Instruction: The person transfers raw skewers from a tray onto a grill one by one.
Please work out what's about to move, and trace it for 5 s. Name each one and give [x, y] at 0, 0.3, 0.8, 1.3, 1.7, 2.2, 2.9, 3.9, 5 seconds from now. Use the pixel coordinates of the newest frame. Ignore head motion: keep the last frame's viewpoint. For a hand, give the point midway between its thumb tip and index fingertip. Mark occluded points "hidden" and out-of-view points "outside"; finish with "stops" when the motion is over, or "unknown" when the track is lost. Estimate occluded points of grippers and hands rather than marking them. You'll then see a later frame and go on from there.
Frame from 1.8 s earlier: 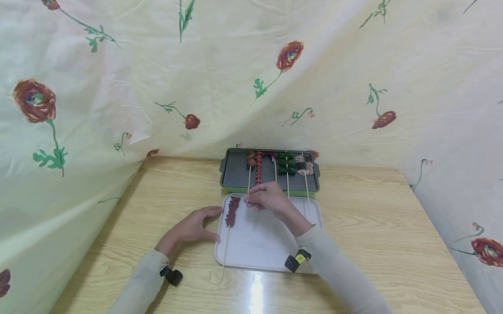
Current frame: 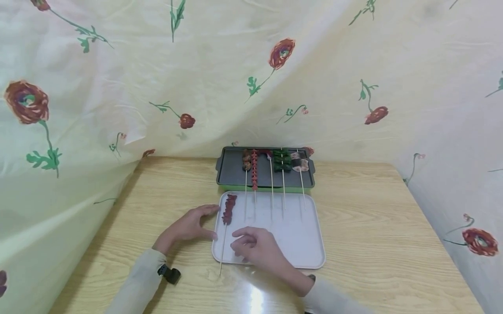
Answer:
red sliced meat skewer: [226, 226] [226, 226] [226, 226] [226, 226] [227, 225] [230, 227] [227, 220] [235, 175] [234, 170]
right hand: [240, 241] [235, 258] [231, 264] [228, 266] [228, 262] [234, 266] [238, 270] [242, 213] [237, 196]

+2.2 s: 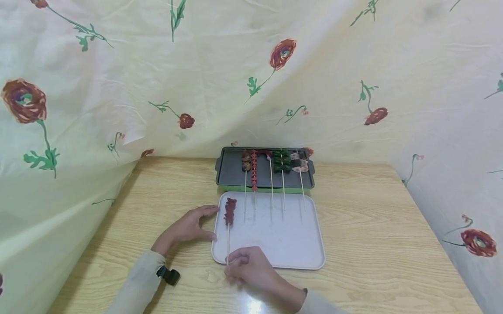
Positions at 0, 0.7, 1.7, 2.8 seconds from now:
red sliced meat skewer: [229, 228] [227, 220] [235, 175] [233, 171]
right hand: [233, 267] [238, 271] [242, 213] [237, 197]

